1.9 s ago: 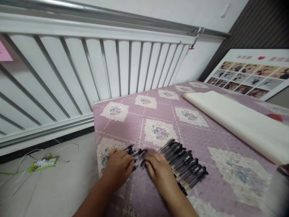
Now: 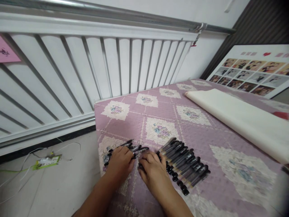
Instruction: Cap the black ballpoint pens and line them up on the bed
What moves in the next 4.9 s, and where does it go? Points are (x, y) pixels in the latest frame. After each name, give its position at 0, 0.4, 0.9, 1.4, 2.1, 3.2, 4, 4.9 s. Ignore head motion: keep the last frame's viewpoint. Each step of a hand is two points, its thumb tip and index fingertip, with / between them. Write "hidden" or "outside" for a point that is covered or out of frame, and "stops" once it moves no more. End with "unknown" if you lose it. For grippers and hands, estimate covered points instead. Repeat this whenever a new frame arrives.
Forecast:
black ballpoint pen: hidden (134, 158) (136, 159) (139, 162) (141, 163) (142, 162) (143, 159) (142, 158)
left hand: (132, 159)/(132, 159) (133, 158)/(134, 158) (134, 160)/(135, 160) (136, 164)/(138, 163) (138, 165)/(141, 165) (141, 165)/(143, 164) (137, 159)/(138, 159) (135, 159)/(137, 158)
right hand: (141, 168)/(139, 164) (143, 163)/(141, 163) (149, 159)/(146, 159) (147, 163)/(144, 163) (147, 165)/(143, 164) (144, 163)/(143, 163) (150, 157)/(150, 162) (149, 157)/(150, 162)

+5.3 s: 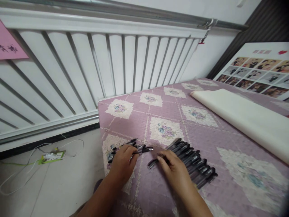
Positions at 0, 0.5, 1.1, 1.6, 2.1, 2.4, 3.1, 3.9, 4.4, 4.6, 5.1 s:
black ballpoint pen: (139, 152) (138, 152) (140, 154) (145, 158) (148, 160) (148, 160) (153, 161) (196, 165) (194, 166) stops
black and clear pen cap: (152, 163) (151, 165) (161, 157) (157, 159) (156, 161) (155, 160) (161, 156) (211, 159) (205, 160) (205, 161) hidden
left hand: (136, 153)/(138, 153) (136, 153)/(137, 152) (137, 154)/(137, 154) (140, 157)/(140, 157) (143, 159)/(144, 158) (143, 158)/(144, 157) (150, 166)/(150, 165) (148, 163)/(151, 162) (149, 163)/(151, 162) (148, 162)/(150, 161) (130, 144)/(132, 143)
right hand: (158, 157)/(155, 156) (154, 167)/(147, 161) (159, 157)/(156, 153) (156, 161)/(151, 155) (155, 162)/(149, 158) (154, 161)/(148, 157) (158, 156)/(157, 150) (211, 155)/(210, 150) (207, 155)/(205, 150) stops

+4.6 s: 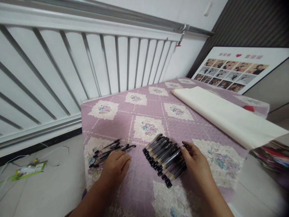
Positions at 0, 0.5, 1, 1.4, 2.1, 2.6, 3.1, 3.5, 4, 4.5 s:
black ballpoint pen: hidden hidden hidden (104, 160) (104, 160) (104, 160) (104, 160) (104, 160) (104, 160) (123, 167)
left hand: (128, 159)/(131, 158) (110, 144)/(113, 143) (104, 142)/(107, 141) (105, 145)/(107, 141) (109, 144)/(112, 141) (108, 144)/(111, 141) (108, 144)/(111, 141) (108, 144)/(111, 142) (100, 142)/(103, 138) (127, 170)/(128, 163)
right hand: (180, 146)/(180, 141) (179, 145)/(180, 140) (138, 155)/(135, 150) (121, 171)/(116, 153) (123, 165)/(117, 156) (122, 162)/(118, 158) (122, 164)/(118, 165) (125, 162)/(121, 160) (138, 147)/(136, 147) (141, 145)/(142, 144)

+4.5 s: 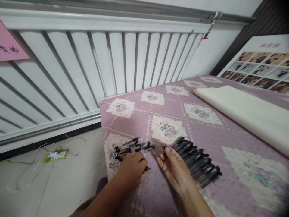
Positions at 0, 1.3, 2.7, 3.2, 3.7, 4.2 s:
black ballpoint pen: (146, 168) (150, 156) (150, 158) (151, 159) (151, 160) (152, 157)
small silver pen tip: (163, 148) (161, 152) (154, 158) (154, 158) (156, 159) (159, 157)
left hand: (147, 171)/(148, 165) (148, 157)/(151, 153) (148, 159)/(150, 158) (149, 160)/(151, 159) (149, 160)/(150, 157) (147, 157)/(149, 155)
right hand: (165, 147)/(165, 147) (162, 153)/(161, 150) (155, 158)/(151, 158) (154, 158)/(152, 161) (153, 159)/(150, 160) (156, 157)/(155, 158)

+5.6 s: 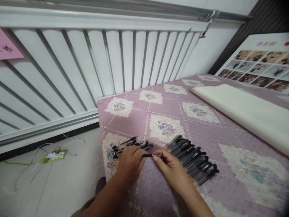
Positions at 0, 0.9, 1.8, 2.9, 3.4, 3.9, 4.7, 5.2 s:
black ballpoint pen: (147, 156) (148, 156) (148, 157) (151, 154) (131, 139) (132, 140) (136, 145) (141, 148)
black and clear pen cap: (149, 146) (149, 146) (149, 146) (149, 146) (149, 146) (146, 145) (153, 152) (162, 151)
left hand: (143, 156)/(145, 154) (144, 156)/(146, 154) (145, 157)/(147, 155) (143, 154)/(145, 152) (128, 143)/(130, 140) (128, 143)/(130, 141) (135, 146)/(135, 146) (138, 149)/(137, 148)
right hand: (154, 156)/(153, 159) (154, 156)/(151, 153) (154, 154)/(155, 162) (159, 152)/(156, 152) (150, 156)/(146, 151) (150, 153)/(145, 145) (152, 155)/(149, 150) (161, 151)/(158, 146)

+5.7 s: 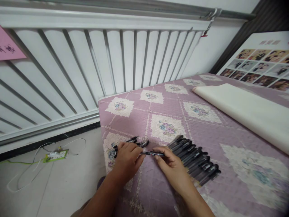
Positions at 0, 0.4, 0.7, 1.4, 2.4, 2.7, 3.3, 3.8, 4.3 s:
black ballpoint pen: (148, 153) (149, 155) (149, 154) (160, 160) (203, 170) (201, 170) (201, 170) hidden hidden
black and clear pen cap: (158, 154) (156, 155) (156, 155) (169, 153) (217, 161) (211, 164) hidden hidden hidden
left hand: (142, 153)/(143, 151) (144, 153)/(146, 152) (145, 153)/(146, 152) (151, 162)/(154, 157) (151, 159)/(153, 156) (151, 159)/(153, 157) (145, 153)/(147, 149) (128, 139)/(131, 137) (118, 138)/(122, 136)
right hand: (156, 155)/(153, 150) (155, 156)/(151, 152) (155, 155)/(151, 151) (168, 151)/(169, 145) (218, 158)/(215, 152) (215, 159)/(213, 152) (217, 157)/(215, 152) (182, 153)/(178, 149) (141, 166)/(135, 154)

